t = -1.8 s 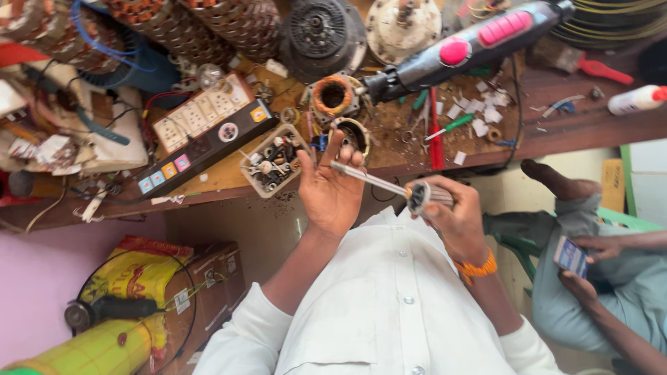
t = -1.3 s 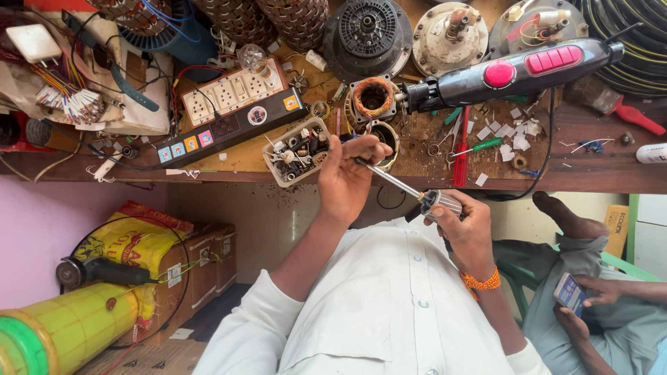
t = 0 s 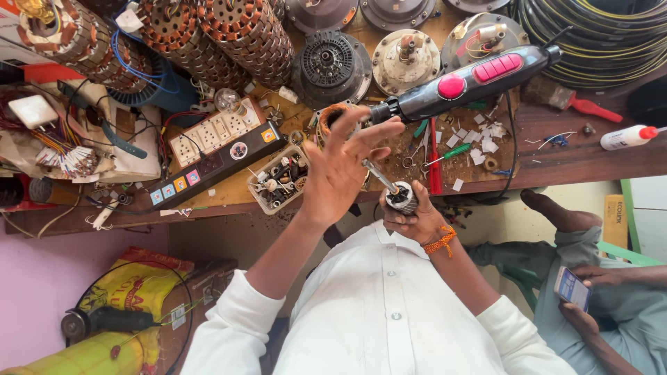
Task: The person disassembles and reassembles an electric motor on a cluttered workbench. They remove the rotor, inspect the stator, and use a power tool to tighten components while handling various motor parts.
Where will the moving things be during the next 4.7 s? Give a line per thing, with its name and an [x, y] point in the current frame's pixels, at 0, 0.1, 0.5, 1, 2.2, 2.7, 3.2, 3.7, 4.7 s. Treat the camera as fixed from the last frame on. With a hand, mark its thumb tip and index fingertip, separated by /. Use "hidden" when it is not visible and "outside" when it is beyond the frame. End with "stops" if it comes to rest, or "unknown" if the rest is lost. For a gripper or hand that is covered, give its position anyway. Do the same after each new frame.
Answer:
metal rotor with shaft: [400, 197] [401, 196] [410, 194] [417, 205] [421, 209] [466, 154] [414, 95] [369, 107] [361, 111]
left hand: [306, 146]/[366, 115] [308, 133]/[353, 109] [343, 166]/[349, 154] [387, 206]/[388, 195] [402, 219]/[400, 206] [304, 166]/[311, 163] [293, 158]/[297, 158] [298, 162]/[301, 163] [299, 163]/[302, 164]
right hand: [419, 180]/[387, 206] [419, 179]/[386, 204] [425, 182]/[394, 197] [409, 219]/[409, 191] [452, 214]/[418, 191] [490, 159]/[470, 137] [413, 99]/[419, 76] [373, 121]/[373, 85] [362, 125]/[362, 92]

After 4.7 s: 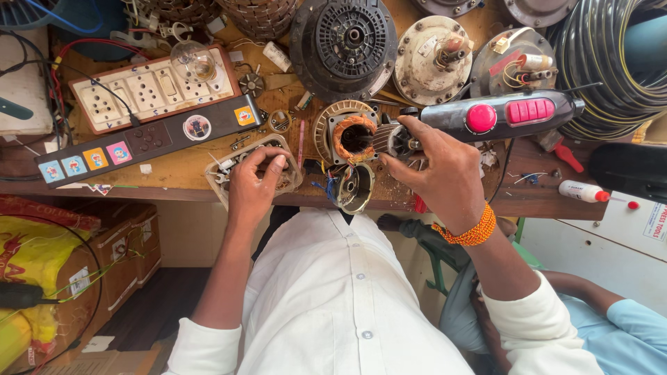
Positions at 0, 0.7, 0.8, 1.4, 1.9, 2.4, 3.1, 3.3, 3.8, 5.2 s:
metal rotor with shaft: [392, 140] [460, 159] [441, 146] [400, 138] [386, 140] [388, 140] [383, 141] [382, 139] [376, 139] [364, 148]
copper-wound motor stator with housing: [354, 139] [354, 139] [354, 139] [354, 139] [354, 139] [354, 139] [354, 139] [354, 139] [354, 139] [348, 152]
left hand: [283, 158]/[285, 157] [316, 176]/[320, 172] [317, 171]/[322, 168] [294, 161]/[299, 161] [295, 161]/[299, 159] [294, 162]/[298, 160] [297, 162]/[303, 162] [299, 162]/[304, 163] [302, 163]/[309, 161] [339, 155]/[335, 128]
right hand: [386, 157]/[401, 116] [458, 169]/[482, 141] [440, 162]/[466, 128] [395, 153]/[416, 115] [382, 159]/[403, 118] [383, 158]/[402, 117] [379, 160]/[393, 117] [376, 160]/[390, 119] [370, 162]/[379, 117] [371, 160]/[369, 147]

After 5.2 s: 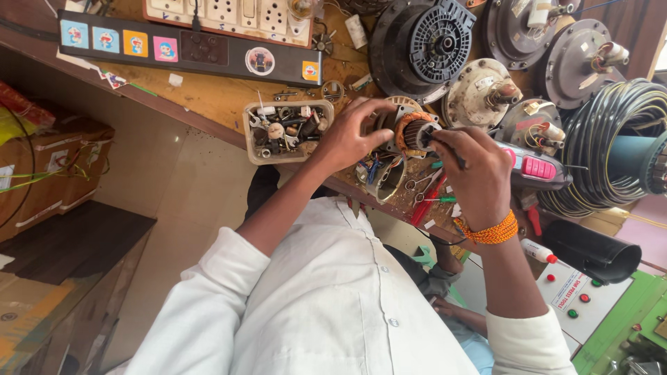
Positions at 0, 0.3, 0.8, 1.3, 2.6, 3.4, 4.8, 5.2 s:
metal rotor with shaft: [419, 134] [417, 134] [417, 136] [409, 118] [401, 112] [410, 111] stops
copper-wound motor stator with housing: [409, 132] [408, 133] [411, 133] [415, 117] [413, 113] [425, 112] [418, 113] [412, 114]
black fan column with pink controls: [515, 165] [515, 165] [515, 165] [515, 165] [508, 144] [505, 170] [491, 173] [493, 167]
left hand: [389, 134]/[392, 108] [399, 158]/[406, 98] [400, 157]/[404, 99] [328, 111]/[332, 107] [402, 108]/[375, 72] [412, 118]/[384, 39] [418, 119]/[383, 50] [415, 119]/[385, 56]
right hand: [434, 146]/[439, 133] [433, 142]/[436, 133] [426, 143]/[429, 132] [431, 133]/[439, 121] [432, 147]/[446, 93] [435, 158]/[448, 133] [429, 163]/[437, 133] [426, 158]/[450, 110]

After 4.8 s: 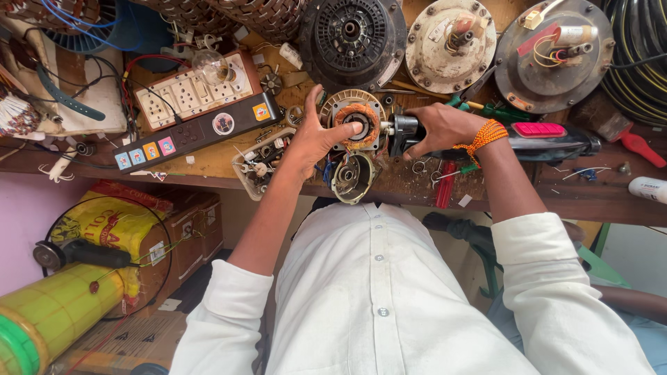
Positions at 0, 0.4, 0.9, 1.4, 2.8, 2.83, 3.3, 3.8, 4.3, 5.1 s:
copper-wound motor stator with housing: [356, 125] [353, 128] [358, 127] [362, 131] [366, 116] [366, 118] [365, 124] [365, 124] [364, 125] [375, 119]
black fan column with pink controls: [497, 141] [492, 135] [505, 152] [510, 168] [496, 147] stops
left hand: [358, 130]/[316, 86] [355, 131]/[321, 89] [350, 124]/[340, 103] [352, 128]/[344, 104] [353, 117]/[342, 101] [354, 118]/[342, 101] [302, 159]/[301, 147] [323, 137]/[321, 124] [348, 161]/[357, 98] [364, 154]/[371, 90]
right hand: [407, 161]/[410, 128] [402, 158]/[401, 104] [411, 167]/[417, 122] [412, 169]/[418, 129] [428, 171]/[431, 157] [423, 181]/[424, 168] [404, 206]/[403, 197] [378, 124]/[391, 98] [346, 127]/[389, 73] [351, 126]/[389, 92]

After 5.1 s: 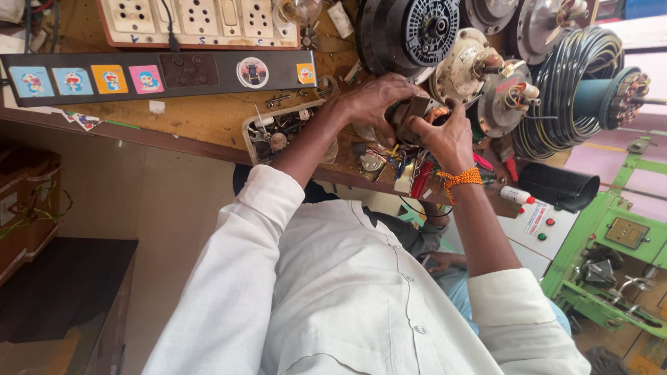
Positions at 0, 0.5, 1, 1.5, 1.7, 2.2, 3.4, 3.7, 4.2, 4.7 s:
left hand: [388, 146]/[425, 88] [397, 135]/[426, 94] [396, 134]/[427, 91] [390, 135]/[427, 93] [388, 135]/[425, 91] [382, 128]/[422, 89] [408, 122]/[419, 90] [409, 122]/[420, 93] [406, 129]/[419, 91] [399, 120]/[411, 87]
right hand: [411, 122]/[449, 101] [410, 120]/[442, 103] [416, 118]/[441, 109] [414, 117]/[435, 113] [415, 118]/[434, 111] [410, 111]/[475, 88] [409, 126]/[446, 110] [409, 124]/[456, 99] [408, 125]/[449, 100] [415, 129]/[444, 92]

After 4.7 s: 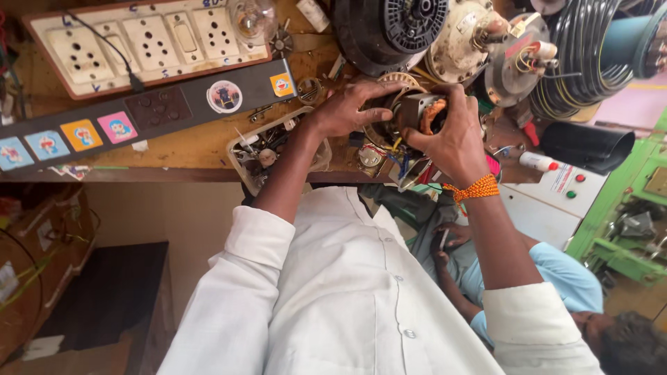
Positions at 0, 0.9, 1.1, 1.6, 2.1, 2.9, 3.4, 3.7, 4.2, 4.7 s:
copper-wound motor stator with housing: [422, 115] [405, 119] [403, 119] [403, 119] [407, 115] [403, 118] stops
left hand: [391, 123]/[403, 83] [379, 135]/[403, 87] stops
right hand: [408, 133]/[438, 89] [411, 149]/[417, 88] [417, 151]/[416, 89] [410, 147]/[420, 90] [402, 148]/[426, 87] [399, 150]/[414, 88] [398, 149]/[420, 86] [400, 150]/[418, 85] [399, 145]/[425, 88] [398, 149]/[421, 84]

